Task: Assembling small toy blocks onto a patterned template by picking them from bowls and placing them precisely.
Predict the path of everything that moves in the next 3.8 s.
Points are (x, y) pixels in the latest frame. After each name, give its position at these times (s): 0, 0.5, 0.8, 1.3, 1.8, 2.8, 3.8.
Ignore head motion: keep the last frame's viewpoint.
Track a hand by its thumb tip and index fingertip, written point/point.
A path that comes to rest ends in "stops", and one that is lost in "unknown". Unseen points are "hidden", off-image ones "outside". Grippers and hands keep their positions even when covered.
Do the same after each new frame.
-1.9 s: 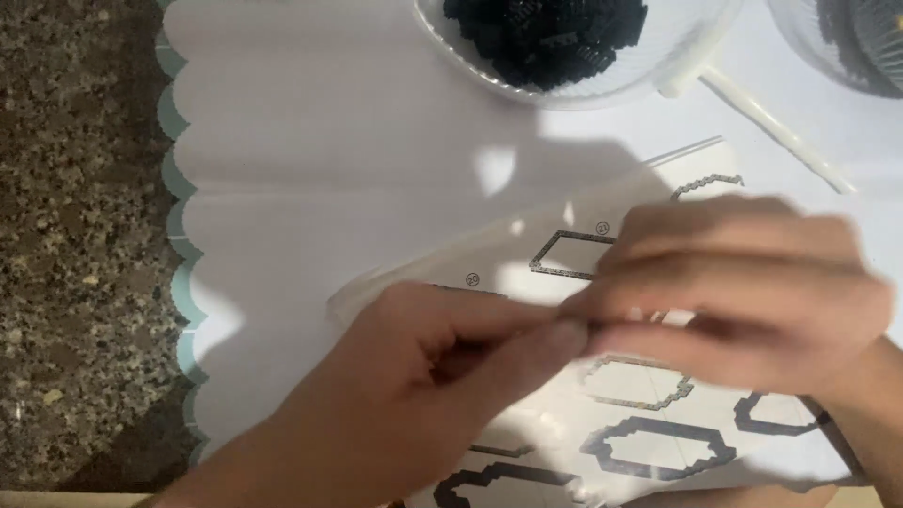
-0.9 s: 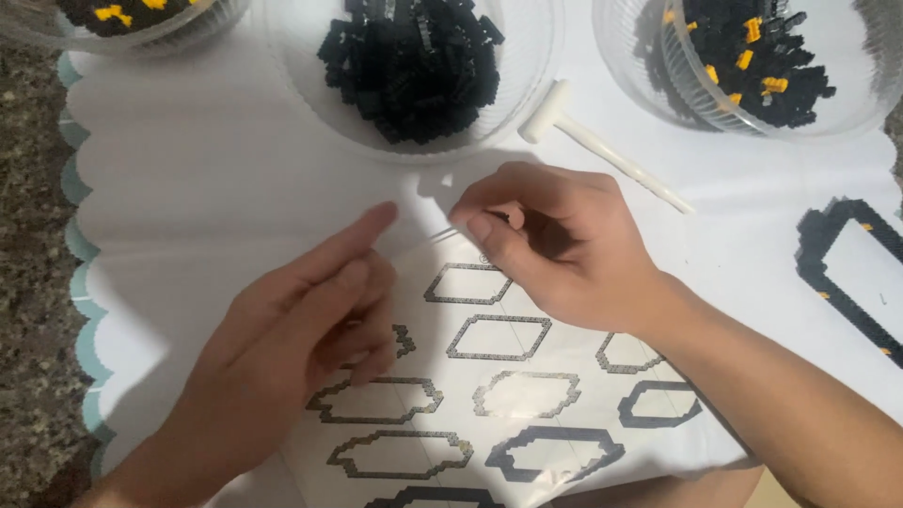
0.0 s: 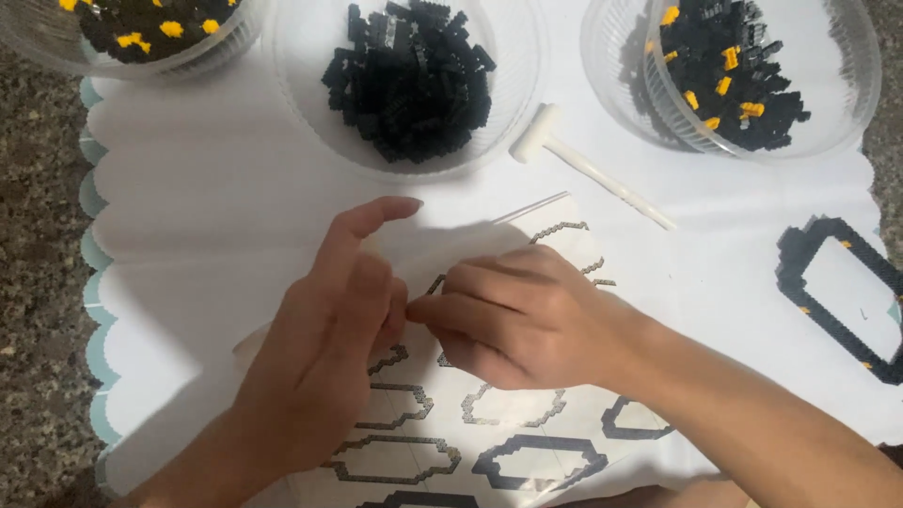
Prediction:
black toy block strip: hidden (413, 289) (422, 278) (437, 261) (451, 243) (369, 286) (381, 300)
long black toy block: hidden hidden hidden (534, 232) (538, 235) hidden (415, 307)
left hand: (374, 259)/(417, 216) (388, 233)/(444, 202) (426, 259)/(461, 199) (469, 245)/(511, 193) (439, 263)/(448, 239) (346, 281)/(389, 284) (364, 293)/(389, 311)
right hand: (441, 327)/(411, 312) (424, 326)/(458, 287) (428, 302)/(444, 265) (482, 233)/(488, 244) (458, 263)/(492, 240) (501, 260)/(470, 255) (431, 314)/(412, 304)

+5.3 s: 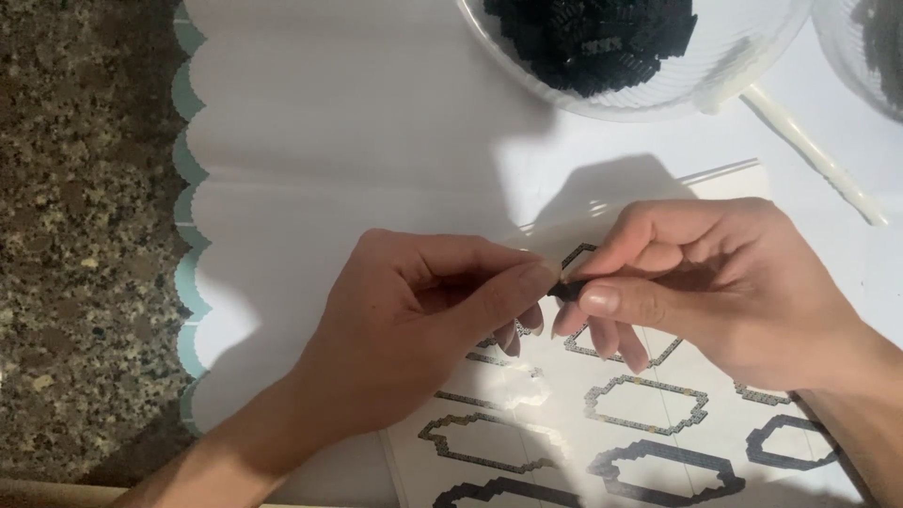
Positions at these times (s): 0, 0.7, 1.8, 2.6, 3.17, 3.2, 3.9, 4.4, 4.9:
left hand: (542, 275)/(557, 299) (542, 273)/(559, 301) (525, 280)/(551, 292) (540, 280)/(562, 286) (536, 275)/(554, 277) (536, 276)/(553, 278) (539, 271)/(554, 286) (537, 271)/(555, 290) (534, 283)/(553, 295)
right hand: (594, 302)/(578, 301) (592, 298)/(575, 294) (575, 319)/(582, 291) (582, 305)/(582, 285) (594, 300)/(580, 274) (593, 300)/(578, 277) (587, 295)/(579, 287) (577, 295)/(579, 299) (567, 296)/(567, 289)

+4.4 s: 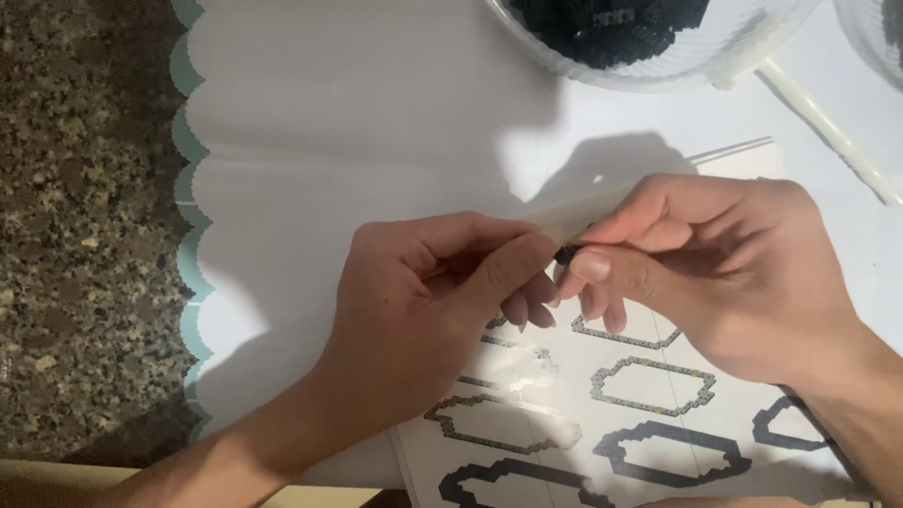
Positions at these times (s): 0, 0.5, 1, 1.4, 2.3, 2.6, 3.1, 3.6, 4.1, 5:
black toy block strip: hidden (559, 256) (563, 260) (569, 272) (571, 259) (575, 267) (559, 271) (605, 287) (571, 290) (590, 285)
long black toy block: (567, 255) (569, 250) (590, 265) (606, 271) (596, 260) (599, 268) (593, 269) (636, 291) (617, 295) (633, 286)
left hand: (545, 243)/(563, 264) (542, 255)/(561, 269) (541, 246)/(566, 275) (542, 257)/(577, 301) (549, 271)/(568, 260) (559, 276)/(575, 271) (588, 297)/(596, 256) (621, 296)/(628, 269) outside outside
right hand: (584, 271)/(587, 275) (575, 272)/(574, 265) (591, 297)/(603, 254) (611, 286)/(629, 257) (628, 274)/(650, 234) (617, 298)/(624, 246) (632, 293)/(625, 267) (676, 305)/(661, 276) (634, 309)/(633, 286) (652, 301)/(648, 279)

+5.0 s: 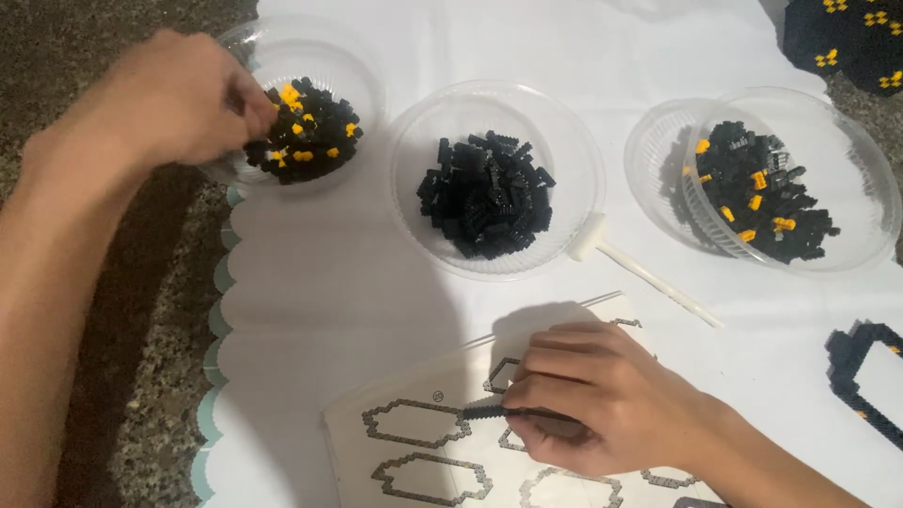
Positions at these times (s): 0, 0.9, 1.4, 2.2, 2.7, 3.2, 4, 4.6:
black toy block strip: (481, 412) (474, 401) (474, 401) (468, 428) (469, 429) (469, 429) (469, 428) (482, 428)
long black toy block: (508, 411) (495, 411) (495, 411) (483, 432) (481, 430) (480, 430) (478, 429) (492, 430)
left hand: (239, 129)/(263, 140) (498, 453)/(497, 449) (487, 491)/(491, 463) (467, 430)/(459, 427) (463, 429)/(455, 430) (462, 429)/(456, 429) (454, 427)/(455, 438) (466, 428)/(460, 432)
right hand: (502, 421)/(506, 406) (526, 474)/(534, 422) (505, 481)/(508, 486) (505, 457)/(506, 406) (508, 441)/(505, 421) (506, 447)/(506, 434) (498, 443)/(509, 433) (493, 463)/(509, 429)

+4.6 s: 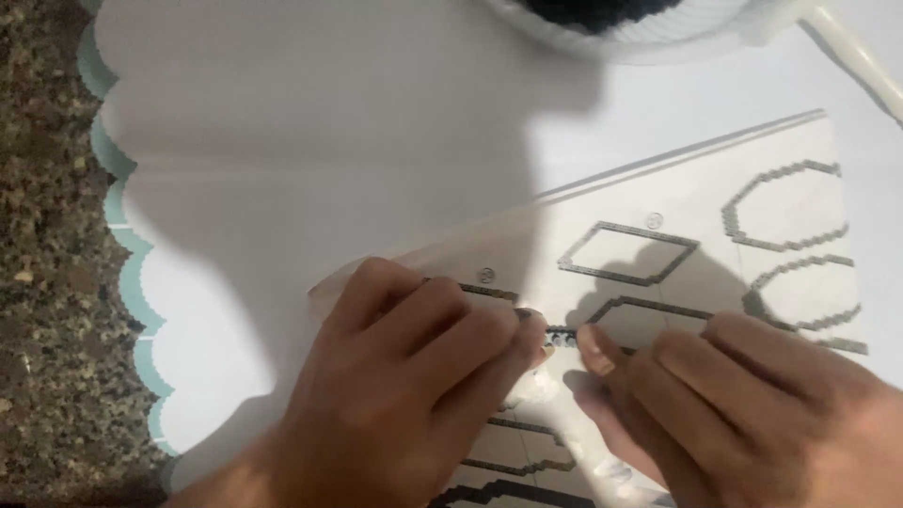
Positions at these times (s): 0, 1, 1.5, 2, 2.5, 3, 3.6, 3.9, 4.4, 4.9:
black toy block strip: (553, 334) (554, 390) (563, 393) (566, 389) (562, 380) (572, 390) (575, 398) (588, 390) (580, 384) (578, 396)
long black toy block: (569, 337) (596, 383) (600, 392) (600, 388) (595, 378) (613, 384) (609, 384) (612, 389) (604, 388) (603, 400)
tiny black toy block: hidden (631, 380) (630, 393) (628, 390) (621, 380) (640, 382) (633, 380) (630, 385) (626, 393) (625, 409)
left hand: (535, 345)/(519, 344) (554, 398)/(532, 368) (556, 397)/(543, 379) (540, 378)/(540, 375) (545, 369)/(538, 370) (580, 400)/(545, 377) (577, 413)/(549, 366) (571, 375)/(564, 376) (559, 356)/(558, 381) (572, 382)/(543, 407)
right hand: (565, 382)/(595, 334) (617, 396)/(653, 392) (623, 412)/(627, 398) (605, 444)/(612, 423) (592, 449)/(660, 428) (745, 395)/(757, 374) (647, 433)/(672, 390) (630, 446)/(660, 404) outside outside

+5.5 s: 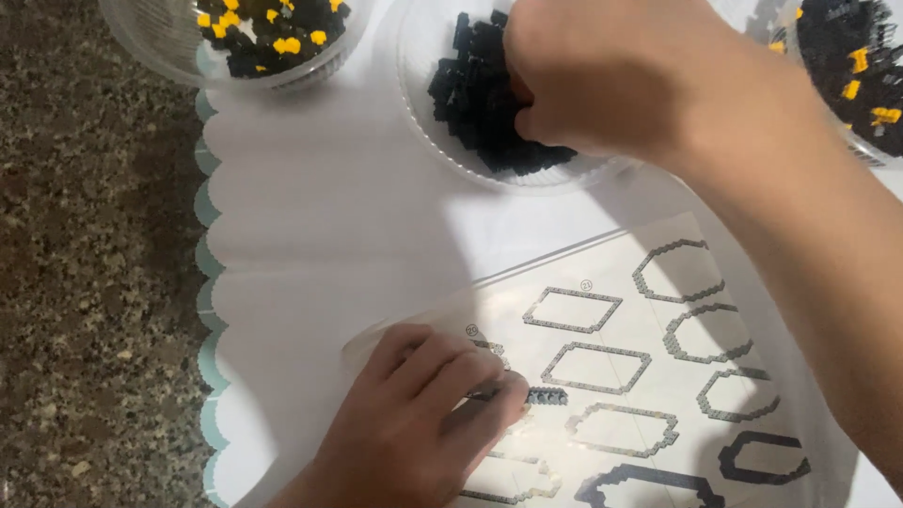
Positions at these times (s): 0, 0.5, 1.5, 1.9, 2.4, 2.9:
black toy block strip: (535, 395) (534, 392) (538, 397) (535, 401) (533, 393) (532, 377)
long black toy block: (550, 397) (550, 392) (554, 399) (552, 402) (549, 392) (549, 377)
tiny black toy block: (562, 398) (561, 393) (566, 398) (564, 402) (561, 392) (559, 377)
black toy block: hidden hidden hidden hidden (614, 84) (639, 290)
left hand: (516, 382)/(508, 403) (528, 385)/(508, 396) (521, 382)/(506, 399) (519, 390)/(507, 403) (521, 386)/(507, 400) (512, 369)/(512, 376)
right hand: (554, 103)/(593, 105) (547, 99)/(581, 107) (513, 128)/(511, 122) (517, 130)/(531, 125) (594, 127)/(610, 101) (642, 309)/(641, 281)

